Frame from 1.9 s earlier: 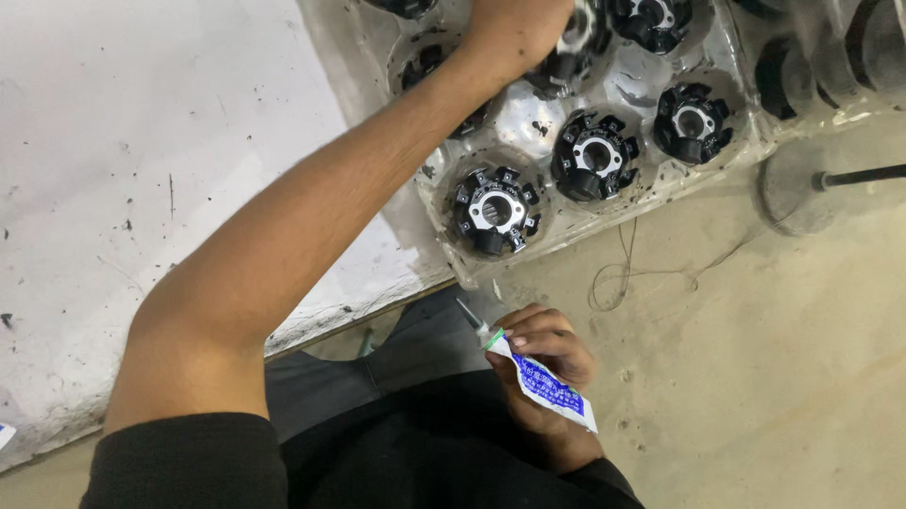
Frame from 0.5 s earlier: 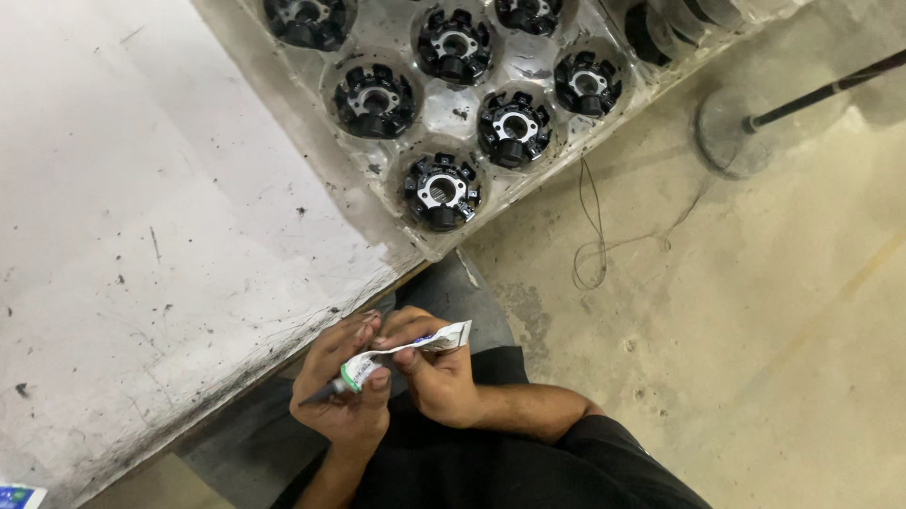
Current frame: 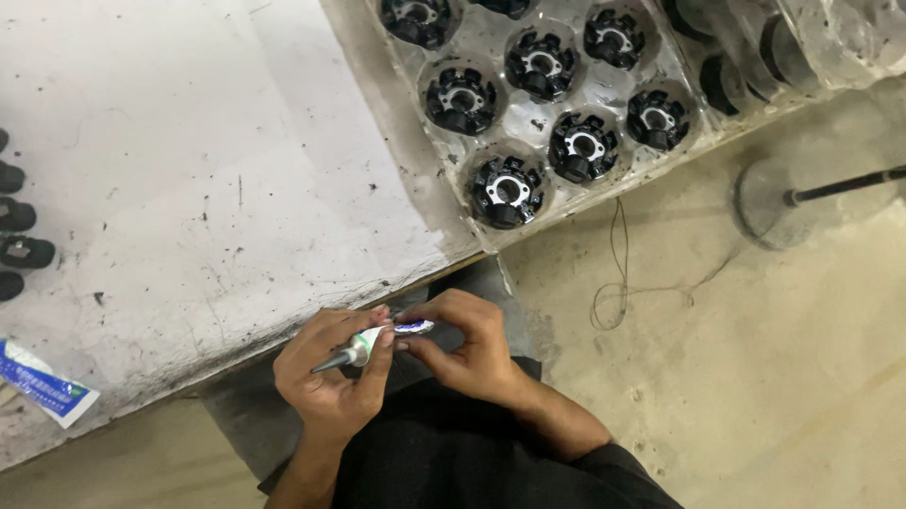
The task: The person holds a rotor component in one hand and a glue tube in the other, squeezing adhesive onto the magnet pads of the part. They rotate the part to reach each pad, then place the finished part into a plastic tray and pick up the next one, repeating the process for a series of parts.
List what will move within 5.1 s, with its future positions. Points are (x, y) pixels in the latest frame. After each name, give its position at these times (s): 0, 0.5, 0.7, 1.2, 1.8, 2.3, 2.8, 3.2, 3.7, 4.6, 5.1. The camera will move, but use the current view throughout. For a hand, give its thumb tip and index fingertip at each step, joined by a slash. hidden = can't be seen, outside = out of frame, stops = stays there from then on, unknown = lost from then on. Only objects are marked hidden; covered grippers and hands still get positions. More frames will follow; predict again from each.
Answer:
crumpled blue and white glue tube with gray nozzle: (382, 338) (375, 313) (371, 310) (369, 292) (368, 293) (514, 294) (648, 280) (636, 286) (598, 273) (519, 369) (488, 369)
black rotor with silver hub: (583, 146) (583, 146) (583, 146) (583, 146) (583, 146) (583, 146) (575, 156) (558, 148) (476, 202) (361, 287) (369, 296)
left hand: (387, 328)/(373, 314) (368, 316)/(305, 284) (364, 306)/(307, 264) (388, 303)/(343, 264) (380, 291)/(370, 276) (531, 309)/(522, 278) (540, 166)/(559, 154) (546, 190)/(552, 149) (439, 241)/(433, 188) (304, 273)/(351, 242) (321, 274)/(367, 248)
right hand: (405, 344)/(411, 320) (390, 341)/(396, 327) (388, 339)/(393, 326) (398, 316)/(410, 289) (407, 317)/(412, 297) (530, 307)/(522, 301) (663, 291)/(661, 269) (638, 296)/(650, 276) (607, 281)/(607, 261) (495, 362)/(527, 360) (474, 371)/(490, 361)

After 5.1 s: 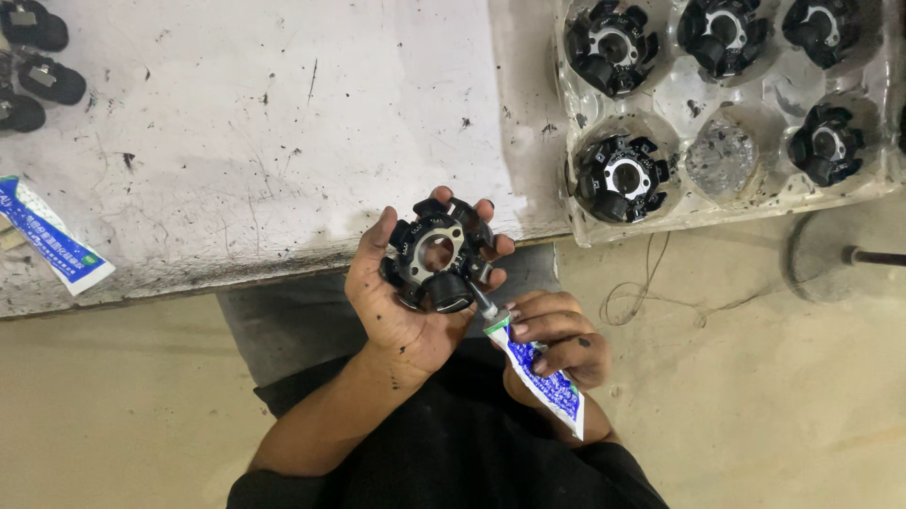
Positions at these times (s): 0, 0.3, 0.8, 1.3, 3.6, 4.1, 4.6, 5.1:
crumpled blue and white glue tube with gray nozzle: (535, 368) (539, 357) (601, 342) (580, 414) (690, 403) (680, 371) (651, 357) (673, 399)
black rotor with silver hub: (436, 254) (438, 251) (403, 215) (403, 314) hidden (714, 178) stops
left hand: (385, 211)/(446, 196) (390, 207)/(451, 193) (321, 209)/(389, 147) (407, 362)/(426, 269) unknown
right hand: (521, 366)/(538, 359) (511, 341)/(544, 347) (571, 326)/(597, 312) (532, 409)/(576, 390) (655, 369)/(689, 384) (668, 359)/(681, 355) (619, 347)/(648, 340) (635, 380)/(664, 381)

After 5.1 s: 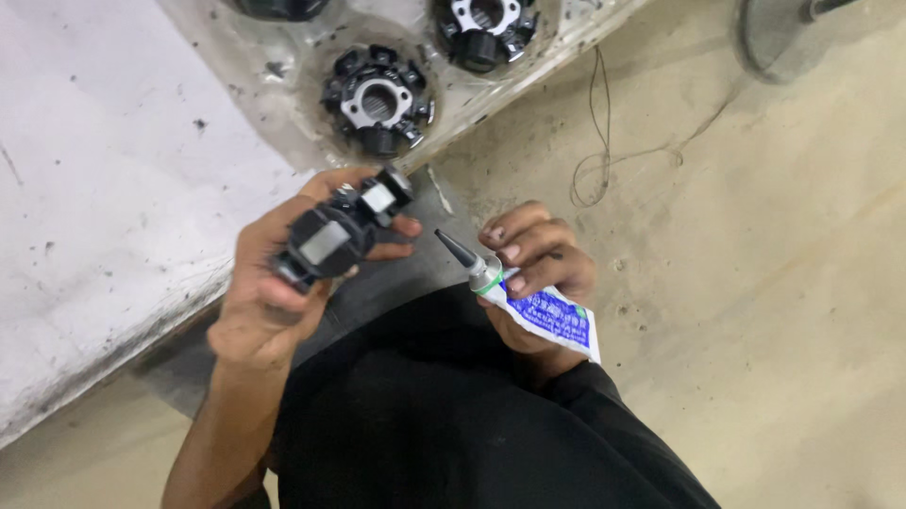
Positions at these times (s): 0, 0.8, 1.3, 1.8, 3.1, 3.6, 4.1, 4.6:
crumpled blue and white glue tube with gray nozzle: (531, 304) (490, 384) (494, 381) (487, 376) (586, 292) (580, 270) (582, 273) (577, 290)
black rotor with silver hub: (341, 229) (369, 284) (368, 285) (359, 269) hidden hidden hidden hidden
left hand: (285, 286)/(365, 221) (312, 351)/(374, 300) (315, 349)/(372, 300) (314, 336)/(366, 291) unknown
right hand: (485, 304)/(517, 290) (448, 391)/(467, 357) (451, 392)/(463, 353) (442, 375)/(453, 343) (560, 272)/(579, 270) (544, 252)/(574, 248) (558, 266)/(584, 248) (525, 280)/(563, 285)

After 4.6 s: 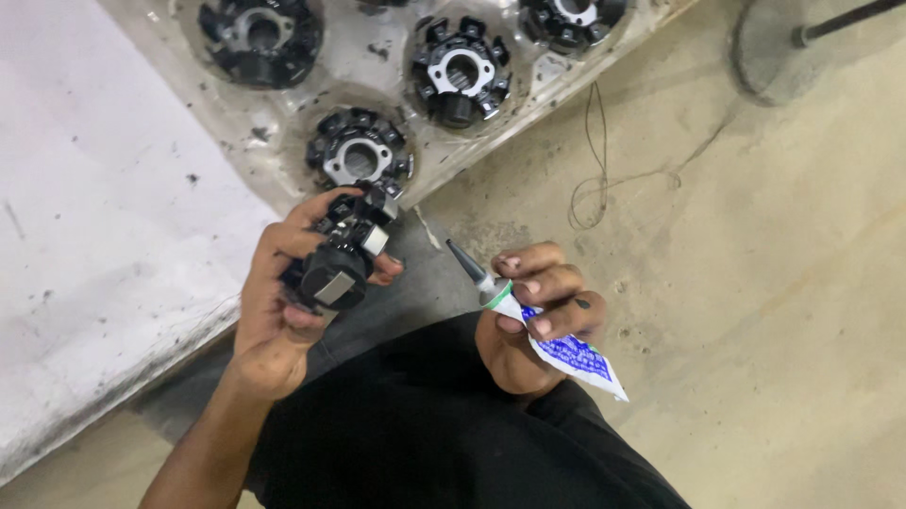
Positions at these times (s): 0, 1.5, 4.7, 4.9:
crumpled blue and white glue tube with gray nozzle: (552, 336) (435, 423) (533, 275) (532, 277)
black rotor with silver hub: (341, 250) (318, 312) hidden hidden
left hand: (303, 310)/(336, 241) (272, 381)/(328, 304) unknown
right hand: (502, 326)/(539, 331) (377, 406)/(430, 413) (502, 253)/(535, 271) (502, 256)/(536, 273)

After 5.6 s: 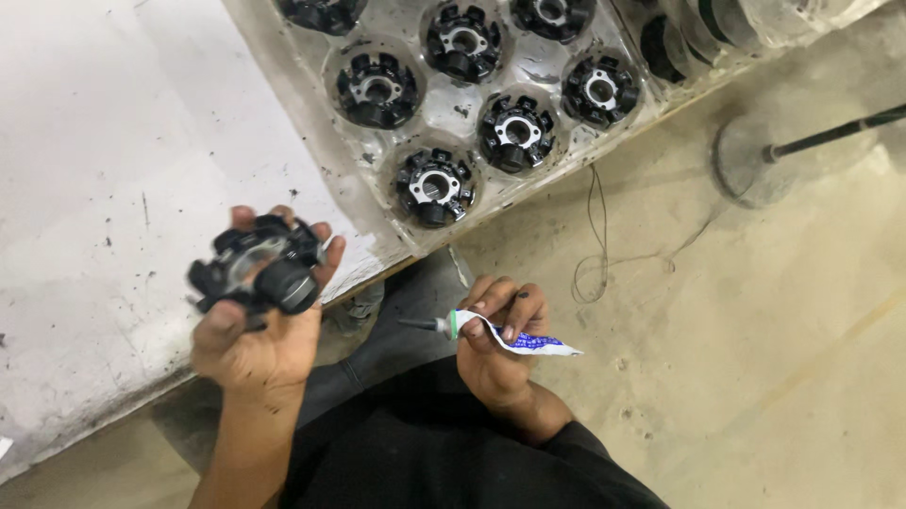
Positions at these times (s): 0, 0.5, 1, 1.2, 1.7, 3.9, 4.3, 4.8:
crumpled blue and white glue tube with gray nozzle: (503, 336) (495, 328) (447, 375) (444, 379) (439, 390) (523, 320) (495, 333) (467, 321)
black rotor with silver hub: (259, 269) (280, 287) (301, 298) (297, 310) (295, 318) hidden hidden hidden
left hand: (234, 318)/(239, 225) (184, 277)/(252, 234) (228, 285)/(284, 242) (226, 295)/(277, 253) (227, 299)/(284, 267) (393, 46)/(411, 27) (234, 274)/(237, 262) (227, 353)/(227, 342)
right hand: (471, 328)/(510, 331) (469, 314)/(499, 317) (399, 360)/(451, 364) (392, 371)/(442, 370) (398, 388)/(439, 380) (480, 300)/(521, 308) (451, 317)/(492, 325) (419, 297)/(468, 305)

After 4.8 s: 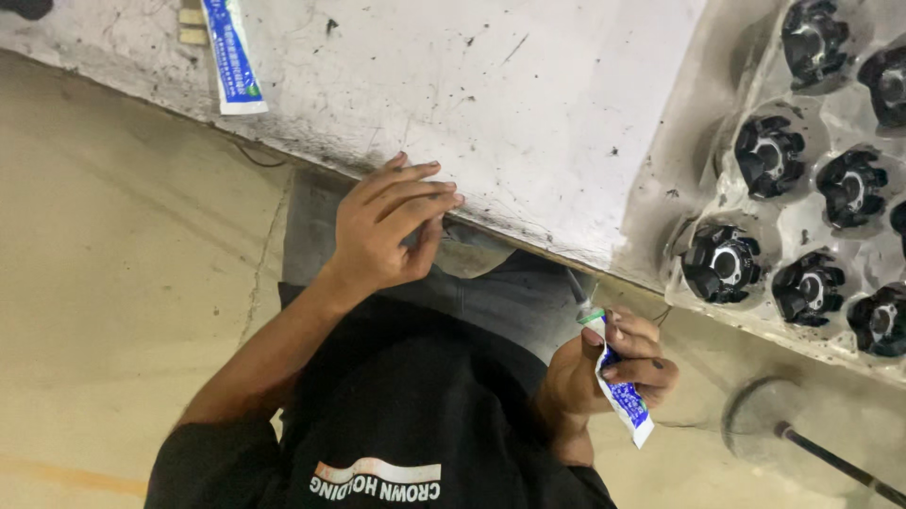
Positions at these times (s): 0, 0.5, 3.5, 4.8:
crumpled blue and white glue tube with gray nozzle: (616, 375) (587, 364) (648, 401) (587, 374)
black rotor with silver hub: hidden hidden outside (485, 186)
left hand: (430, 208)/(446, 204) (260, 65)/(203, 13) outside (447, 139)/(507, 126)
right hand: (599, 320)/(623, 362) (563, 316)/(595, 351) (635, 345)/(651, 393) (555, 325)/(590, 361)

